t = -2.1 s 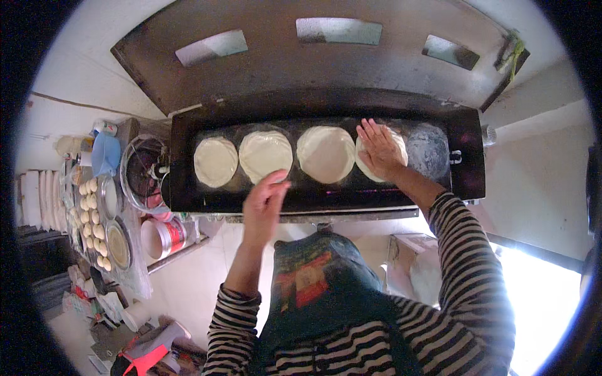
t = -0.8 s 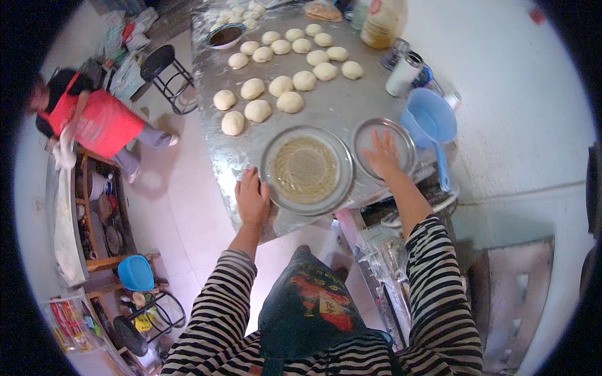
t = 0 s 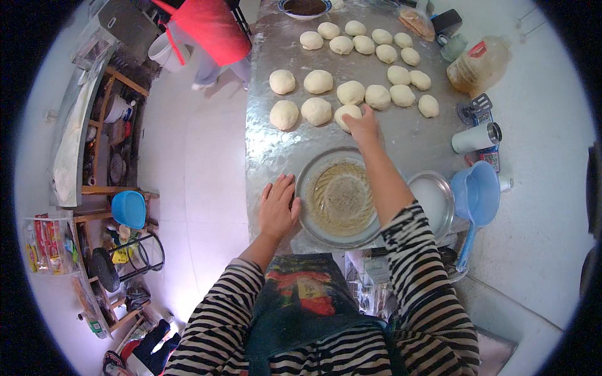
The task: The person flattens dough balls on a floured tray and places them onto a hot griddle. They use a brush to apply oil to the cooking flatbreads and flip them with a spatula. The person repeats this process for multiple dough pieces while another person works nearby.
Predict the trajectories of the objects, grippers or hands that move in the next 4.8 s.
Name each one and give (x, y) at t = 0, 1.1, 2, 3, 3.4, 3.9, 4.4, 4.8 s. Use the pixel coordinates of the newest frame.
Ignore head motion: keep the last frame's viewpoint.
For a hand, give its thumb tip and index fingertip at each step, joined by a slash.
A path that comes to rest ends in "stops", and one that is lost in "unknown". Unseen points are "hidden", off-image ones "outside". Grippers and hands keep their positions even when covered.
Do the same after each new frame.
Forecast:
dough piece shaped into a flatbread: (347, 118) (342, 187) (345, 193) outside outside outside outside outside
left hand: (296, 200)/(294, 184) (344, 203)/(328, 173) (342, 185)/(340, 168) outside outside outside outside (375, 297)/(373, 289)
right hand: (348, 115)/(363, 105) (327, 193)/(342, 167) (347, 225)/(358, 204) outside outside outside outside outside

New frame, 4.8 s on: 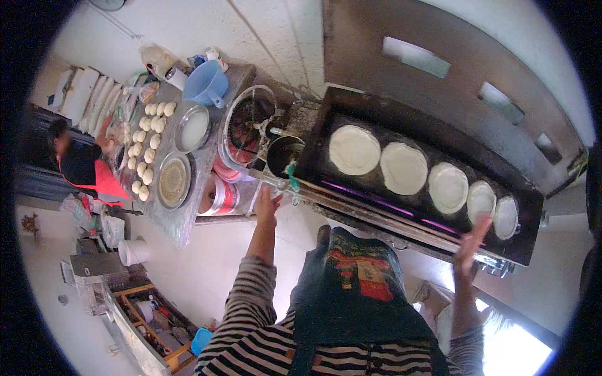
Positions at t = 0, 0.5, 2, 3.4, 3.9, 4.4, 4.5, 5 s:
small dark oil pot: (285, 156) (276, 150) (248, 147) (276, 170) (281, 156) stops
green-handled oil brush: (293, 177) (293, 177) (527, 232) (284, 193) (287, 182) stops
metal shaker can: (544, 219) (544, 219) (544, 219) (544, 219) (544, 219) (535, 220) (530, 228) (556, 230)
left hand: (268, 186)/(273, 185) (263, 174)/(262, 188) (229, 172)/(235, 173) (258, 182)/(268, 195) (264, 180)/(271, 180) (273, 251)/(279, 255) (276, 253)/(283, 256) (293, 239)/(300, 243)
right hand: (469, 236)/(489, 218) (312, 211)/(298, 191) (528, 226)/(531, 225) (286, 204)/(271, 188) (399, 220)/(399, 202) (533, 228)/(538, 211) (529, 238)/(534, 223) (545, 232)/(544, 227)

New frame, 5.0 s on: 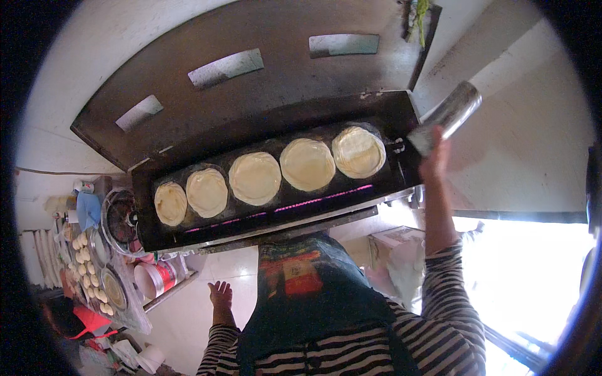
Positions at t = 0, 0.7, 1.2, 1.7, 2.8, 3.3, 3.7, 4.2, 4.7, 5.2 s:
metal shaker can: (446, 118) (332, 159) (260, 184) (187, 210) (411, 115) (427, 115) stops
left hand: (206, 283)/(218, 281) (211, 297)/(222, 295) (200, 278)/(211, 275) (211, 298)/(219, 295) (240, 303)/(247, 302) (228, 288)/(234, 286) (231, 284)/(237, 283) (230, 245)/(230, 241) (239, 245)/(236, 238) (188, 252)/(193, 251)
right hand: (433, 129)/(433, 122) (314, 163)/(335, 145) (256, 175)/(272, 159) (188, 198)/(202, 174) (421, 106)/(413, 102) (434, 112)/(429, 118) (456, 137)/(447, 143) (393, 253)/(390, 245) (386, 258)/(385, 253) (370, 254)/(374, 248)

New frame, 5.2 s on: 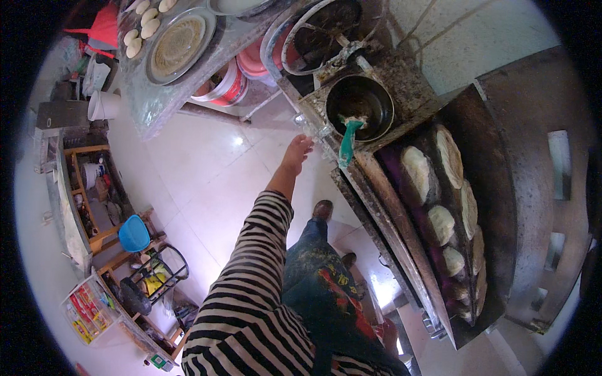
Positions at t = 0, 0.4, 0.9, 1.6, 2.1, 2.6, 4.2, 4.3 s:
metal oven lid with three windows: (541, 207) (541, 207) (541, 207) (541, 207) (541, 207) (541, 207) (458, 235) (458, 235)
left hand: (308, 137)/(311, 142) (321, 154)/(321, 157) (319, 149)/(321, 153) (281, 210)/(279, 210) (332, 249)/(325, 241) (334, 250)/(326, 241) (317, 261)/(318, 259) (311, 262)/(312, 260)
right hand: (385, 322)/(386, 317) (380, 322)/(381, 318) (386, 311)/(385, 307) (403, 307)/(409, 312) (413, 308)/(412, 305) (430, 335)/(429, 333) (436, 323)/(437, 319) (437, 321)/(438, 316)

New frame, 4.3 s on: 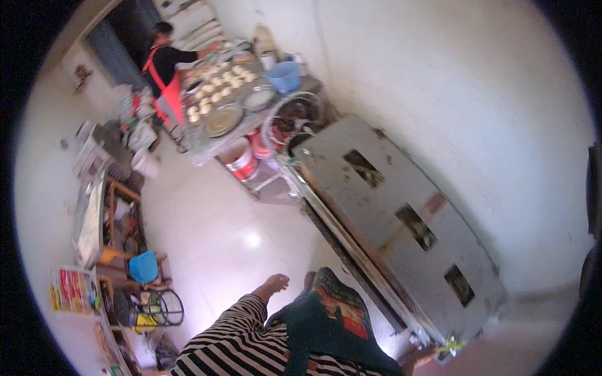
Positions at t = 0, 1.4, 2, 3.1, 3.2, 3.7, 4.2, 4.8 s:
metal oven lid with three windows: (407, 230) (365, 177) stops
round dough ball: hidden (204, 103) (204, 103) (211, 91) (234, 81) (254, 90) stops
round dough ball: hidden (206, 109) (206, 109) (204, 100) (222, 93) (247, 98) stops
round dough ball: hidden (195, 117) (195, 117) (195, 117) (195, 117) (195, 117) (196, 122) (228, 99)
left hand: (287, 277)/(289, 279) (190, 262)/(194, 265) (168, 232)/(170, 235) (165, 153)/(168, 156) (173, 141)/(175, 144) (174, 138)/(176, 141) (183, 132)/(185, 135) (182, 130)/(183, 134)
right hand: (434, 344)/(434, 341) (234, 183)/(236, 182) (202, 119)/(208, 112) (210, 96)/(220, 91) (233, 83)/(244, 83) (252, 100)/(260, 94) (198, 125)/(204, 124) (222, 108)/(226, 100)

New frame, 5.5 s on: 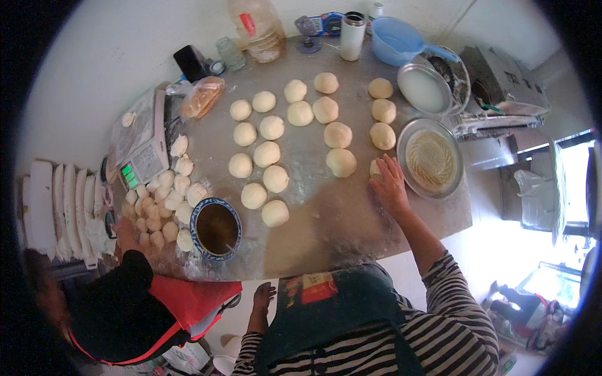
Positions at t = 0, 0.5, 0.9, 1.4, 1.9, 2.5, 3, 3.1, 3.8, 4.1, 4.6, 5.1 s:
round dough ball: (295, 91) (295, 91) (281, 132) (361, 207) (362, 208) (362, 208) (362, 208) (362, 208) (362, 208) (362, 208) hidden hidden
round dough ball: (300, 114) (300, 115) (293, 157) (344, 181) (391, 205) stops
round dough ball: (325, 110) (325, 110) (325, 110) (325, 110) (325, 110) (353, 88) stops
round dough ball: (338, 135) (338, 135) (338, 135) (338, 135) (338, 135) (359, 120) (363, 117) stops
round dough ball: (325, 83) (325, 83) (325, 83) (325, 83) (325, 83) (325, 83) (323, 84) (323, 84) (362, 145) stops
round dough ball: (340, 163) (340, 163) (340, 163) (340, 163) (340, 163) (340, 163) (340, 163) (340, 163) (337, 161) (361, 175) stops
round dough ball: (272, 128) (272, 128) (272, 128) (272, 128) (272, 128) (272, 128) (272, 128) (272, 128) (272, 128) (272, 128) (272, 128) (247, 134)
left hand: (268, 284)/(270, 283) (284, 316)/(282, 313) (279, 305)/(278, 302) (274, 283)/(279, 283) (276, 303)/(281, 303) (286, 294)/(287, 294) (289, 315)/(292, 313) (286, 315)/(290, 313) (274, 292)/(275, 290) (274, 299)/(277, 296) (272, 299)/(272, 296) (291, 318)/(291, 317)
right hand: (374, 182)/(379, 160) (292, 99)/(297, 85) (282, 147)/(279, 128) (372, 204)/(371, 191) (327, 115)/(341, 95) (350, 98)/(356, 80) (319, 95)/(317, 80) (317, 97)/(314, 82) (335, 174)/(327, 158) (354, 184)/(353, 166) (302, 147)/(306, 142) (253, 146)/(254, 124)

